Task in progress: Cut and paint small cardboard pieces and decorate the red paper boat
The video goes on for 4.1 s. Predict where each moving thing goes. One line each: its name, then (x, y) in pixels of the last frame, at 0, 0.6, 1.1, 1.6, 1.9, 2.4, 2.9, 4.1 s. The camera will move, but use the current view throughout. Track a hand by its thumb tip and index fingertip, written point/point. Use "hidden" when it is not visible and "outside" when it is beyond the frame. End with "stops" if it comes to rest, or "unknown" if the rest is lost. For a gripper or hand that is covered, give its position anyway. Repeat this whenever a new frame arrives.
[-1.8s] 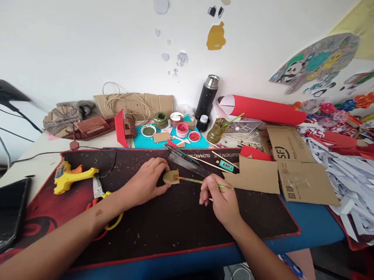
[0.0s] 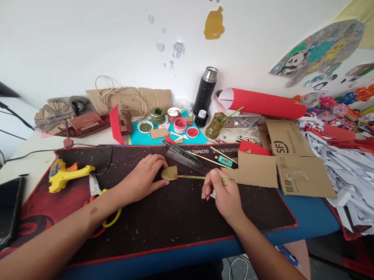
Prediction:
green-handled paintbrush: (202, 178) (202, 174) (208, 175) (214, 178) (206, 181) (215, 182) stops
olive-painted cardboard pentagon: (169, 173) (170, 173) (168, 159) (144, 167) (144, 167) (153, 164) (152, 166) (165, 169)
left hand: (169, 180)/(167, 170) (169, 180)/(167, 170) (161, 181)/(164, 156) (118, 170)/(119, 150) (131, 182)/(128, 169) (152, 166)/(146, 161) (157, 172)/(149, 167) (150, 149)/(144, 133)
right hand: (210, 170)/(205, 185) (212, 165)/(204, 180) (220, 167)/(212, 181) (228, 169)/(219, 183) (222, 171)/(215, 185) (230, 171)/(221, 187) (230, 171)/(222, 186) (230, 169)/(225, 184)

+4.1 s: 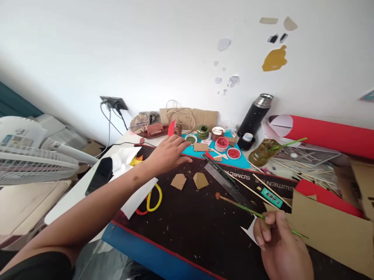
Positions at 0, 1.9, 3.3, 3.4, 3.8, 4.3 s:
green-handled paintbrush: (257, 215) (250, 215) (247, 209) (249, 210) (251, 211) (253, 214)
white tissues: (130, 177) (130, 193) (253, 148) (265, 144) (324, 168) (335, 176)
left hand: (192, 158)/(191, 144) (132, 186)/(139, 181) unknown
right hand: (277, 207)/(266, 223) (266, 205)/(263, 222) (278, 205)/(256, 217) (280, 206)/(257, 217) (285, 207)/(258, 217) (283, 209)/(260, 221)

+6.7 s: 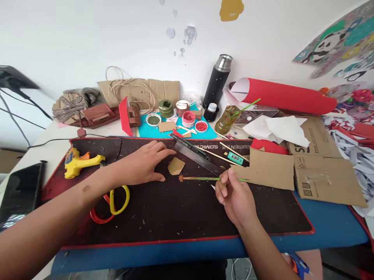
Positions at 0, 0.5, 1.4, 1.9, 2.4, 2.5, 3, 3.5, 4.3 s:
green-handled paintbrush: (213, 179) (210, 180) (202, 168) (199, 167) (201, 169) (201, 168) (197, 159) (199, 172) (200, 176)
olive-painted cardboard pentagon: (176, 166) (171, 166) stops
left hand: (166, 175)/(175, 156) (171, 175)/(173, 161) (171, 175)/(170, 162) stops
right hand: (229, 167)/(224, 183) (229, 166)/(220, 183) (210, 158)/(206, 176) (205, 158)/(202, 175) (208, 158)/(205, 177) (208, 157)/(204, 176) (204, 150)/(200, 167) (205, 162)/(202, 183) (207, 167)/(202, 185)

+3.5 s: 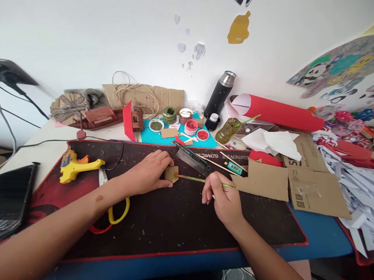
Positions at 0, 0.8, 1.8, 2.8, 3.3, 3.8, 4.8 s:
green-handled paintbrush: (204, 181) (204, 185) (206, 183) (209, 183) (205, 186) (202, 186) (212, 178)
left hand: (173, 183)/(171, 170) (173, 183)/(171, 169) (167, 180)/(172, 170) (168, 181)/(172, 170) (169, 180)/(173, 170) (170, 180)/(173, 170) (166, 177)/(174, 168)
right hand: (211, 173)/(206, 192) (213, 177)/(206, 194) (215, 175)/(208, 193) (219, 172)/(211, 189) (213, 176)/(208, 194) (210, 176)/(205, 195) (222, 170)/(213, 186)

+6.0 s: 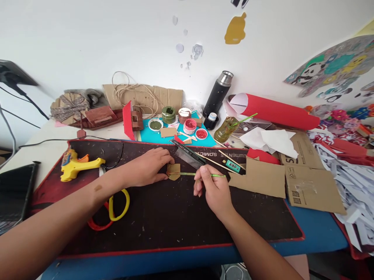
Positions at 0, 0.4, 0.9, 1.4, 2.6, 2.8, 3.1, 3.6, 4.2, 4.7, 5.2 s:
green-handled paintbrush: (196, 174) (208, 173) (202, 184) (210, 175) (194, 106) (181, 101) (177, 105) (179, 102) (181, 103) (185, 104) (183, 106)
tan cardboard pentagon: hidden hidden (148, 174) (166, 179) stops
left hand: (167, 175)/(173, 167) (166, 173)/(176, 155) (145, 181)/(150, 170) (165, 187)/(169, 170) (160, 185)/(169, 171) (160, 185)/(169, 170) (159, 186)/(170, 171) (159, 187)/(169, 171) (160, 185)/(169, 172) stops
right hand: (203, 165)/(197, 180) (220, 164)/(211, 178) (212, 173)/(206, 189) (223, 164)/(214, 179) (194, 89)/(191, 111) (178, 87)/(178, 106) (171, 94)/(173, 111) (178, 89)/(177, 107) (183, 89)/(181, 108) (189, 87)/(185, 108) (186, 90)/(183, 110)

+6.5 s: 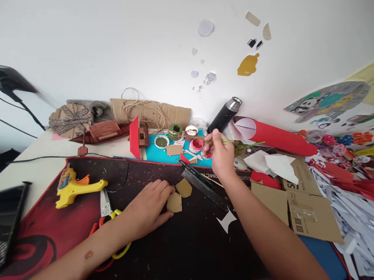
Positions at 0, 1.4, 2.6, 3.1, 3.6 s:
green-handled paintbrush: (208, 139) (207, 200) (208, 199) (213, 209) (211, 202)
right hand: (215, 128)/(206, 142) (215, 194)/(209, 208) (216, 193)/(209, 207) (221, 203)/(216, 222) (218, 197)/(211, 212)

